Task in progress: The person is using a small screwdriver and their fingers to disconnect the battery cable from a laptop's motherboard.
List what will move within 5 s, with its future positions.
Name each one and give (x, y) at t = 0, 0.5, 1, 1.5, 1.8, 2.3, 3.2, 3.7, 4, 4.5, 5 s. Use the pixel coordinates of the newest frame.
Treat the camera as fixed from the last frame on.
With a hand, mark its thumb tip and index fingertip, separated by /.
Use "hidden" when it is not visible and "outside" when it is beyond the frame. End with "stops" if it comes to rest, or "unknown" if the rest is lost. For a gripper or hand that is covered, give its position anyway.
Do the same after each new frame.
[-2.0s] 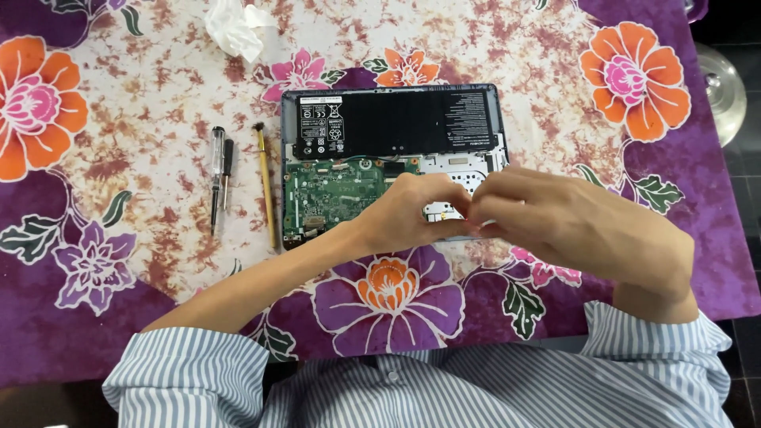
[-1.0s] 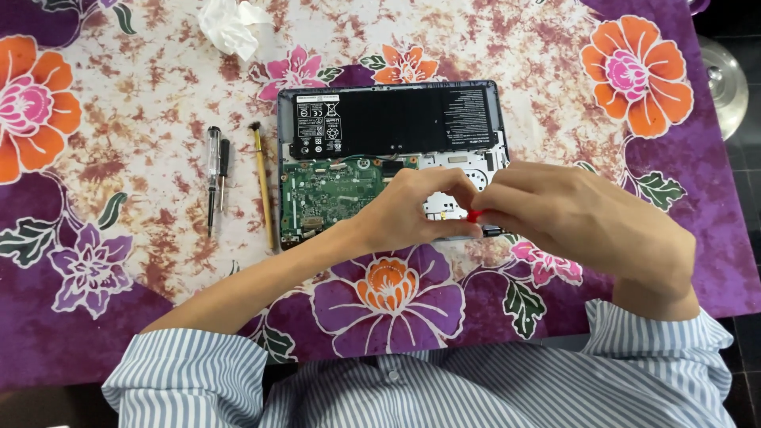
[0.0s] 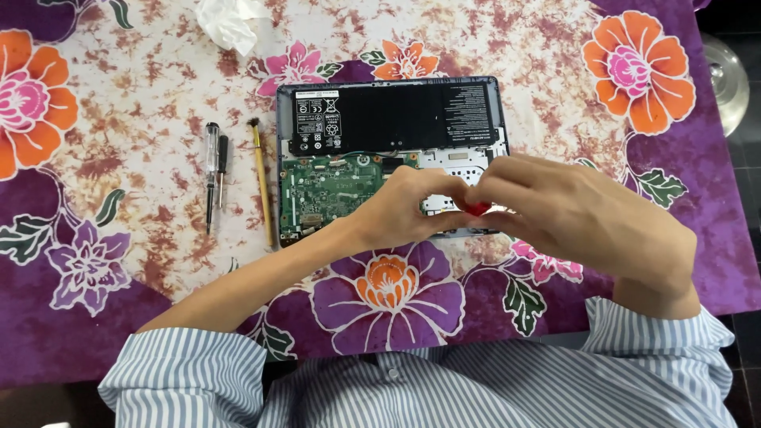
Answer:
right hand: (492, 230)/(475, 201) (494, 218)/(480, 199) (530, 211)/(480, 214) (485, 232)/(473, 201) (494, 218)/(478, 215) (485, 227)/(491, 216) (530, 216)/(482, 214) (512, 216)/(500, 223) (490, 226)/(490, 211) (542, 212)/(498, 220) (538, 209)/(490, 216)

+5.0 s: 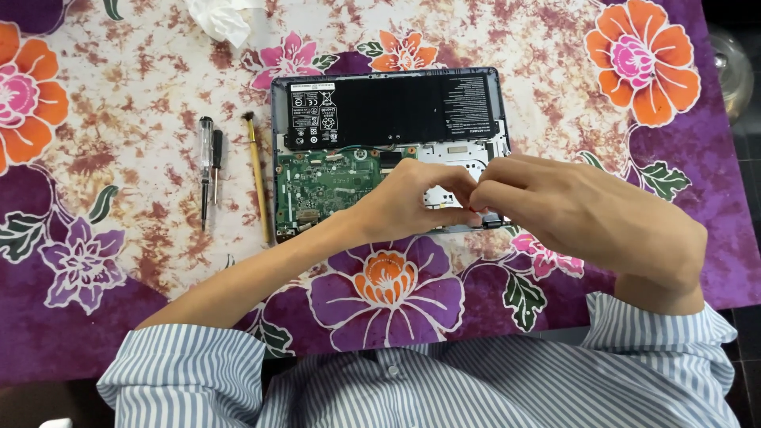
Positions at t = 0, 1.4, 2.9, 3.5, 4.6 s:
red-handled screwdriver: (473, 208) (483, 206) (548, 177) (554, 185) (557, 182)
left hand: (481, 222)/(478, 206) (482, 227)/(485, 191) (491, 180)/(504, 163) (508, 204)/(526, 186) (547, 193)/(550, 195)
right hand: (538, 203)/(489, 209) (520, 213)/(491, 213) (548, 191)/(555, 180) (561, 188)/(583, 190) (560, 192)/(581, 187)

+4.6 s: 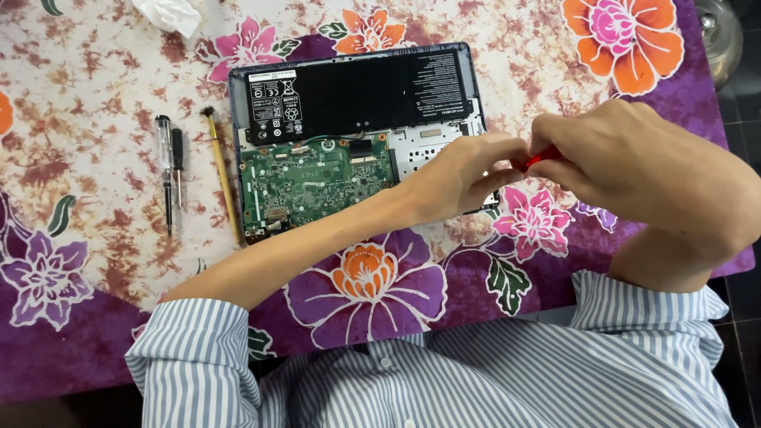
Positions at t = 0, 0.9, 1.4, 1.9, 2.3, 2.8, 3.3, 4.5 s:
red-handled screwdriver: (531, 160) (532, 160) (532, 160) (536, 168) (543, 175) (537, 167) (537, 163) (541, 157)
left hand: (521, 173)/(525, 175) (523, 173)/(525, 175) (523, 173)/(525, 173) (522, 177)/(531, 167) (526, 185)/(536, 180) (529, 174)/(531, 174) (550, 178)/(548, 173) (545, 181)/(542, 159)
right hand: (535, 170)/(558, 164) (537, 169)/(559, 166) (539, 166)/(560, 168) (540, 172)/(543, 177) (554, 184)/(536, 182) (554, 169)/(536, 174) (542, 168)/(562, 171) (532, 169)/(554, 168)

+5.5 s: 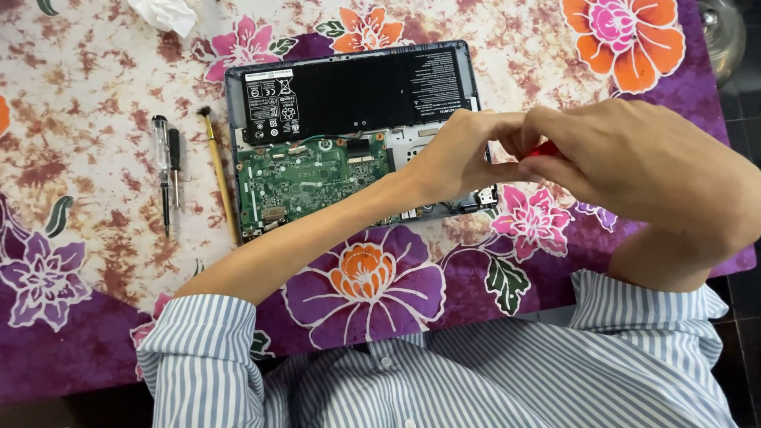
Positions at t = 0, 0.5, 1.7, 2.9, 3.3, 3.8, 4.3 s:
red-handled screwdriver: (535, 153) (534, 161) (535, 154) (521, 163) (536, 160) (534, 162) (532, 153)
right hand: (530, 168)/(547, 153) (539, 162)/(530, 156) (522, 168)/(545, 162) (540, 162)/(534, 170) (549, 163)/(536, 159) (531, 181)/(521, 151) (531, 165)/(544, 165)

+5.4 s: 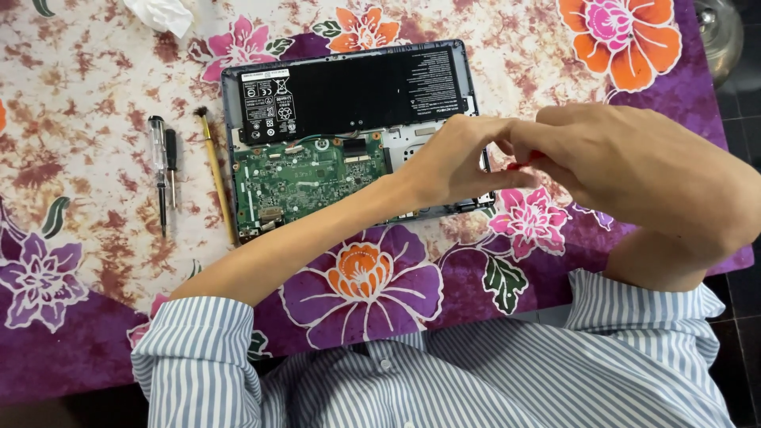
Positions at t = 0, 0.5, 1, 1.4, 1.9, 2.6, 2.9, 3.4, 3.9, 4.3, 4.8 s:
red-handled screwdriver: (526, 162) (531, 154) (531, 151) (531, 149) (514, 128) (444, 118) (439, 125) (422, 134) (365, 183) (355, 194) (355, 193)
left hand: (535, 184)/(520, 163) (530, 174)/(523, 165) (532, 180)/(528, 166) (531, 183)/(518, 162) (461, 154)/(473, 125) (381, 139)/(382, 129) (391, 144)/(398, 128) (386, 148)/(390, 134) (351, 203)/(358, 189) (341, 211)/(348, 204) (343, 209)/(349, 200)
right hand: (535, 167)/(530, 161) (535, 168)/(527, 155) (531, 163)/(545, 159) (529, 165)/(545, 152) (537, 122)/(542, 112) (474, 105)/(483, 102) (460, 111)/(470, 113) (446, 127)/(449, 119) (363, 189)/(360, 169) (347, 205)/(346, 190) (347, 203)/(348, 188)

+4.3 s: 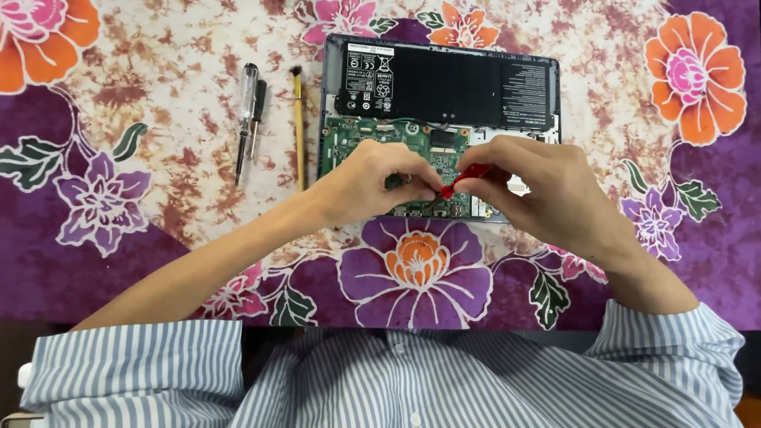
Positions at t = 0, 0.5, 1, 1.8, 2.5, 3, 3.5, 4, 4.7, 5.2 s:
red-handled screwdriver: (461, 181) (460, 180) (450, 192) (451, 188) (468, 179) (457, 187) (466, 184) (461, 191) (459, 188) (463, 177)
left hand: (433, 195)/(443, 190) (435, 194)/(445, 187) (446, 202)/(462, 186) (461, 213)/(465, 181) (457, 197)/(462, 185) (460, 202)/(469, 188) (458, 207)/(461, 193) (458, 210)/(464, 189) (456, 214)/(458, 190) (454, 193)/(464, 186)
right hand: (460, 189)/(463, 175) (458, 188)/(465, 173) (481, 188)/(461, 189) (474, 190)/(467, 174) (467, 195)/(474, 173) (509, 185)/(475, 180) (472, 200)/(465, 175) (495, 200)/(469, 185) (481, 192)/(467, 179) (512, 192)/(464, 185)

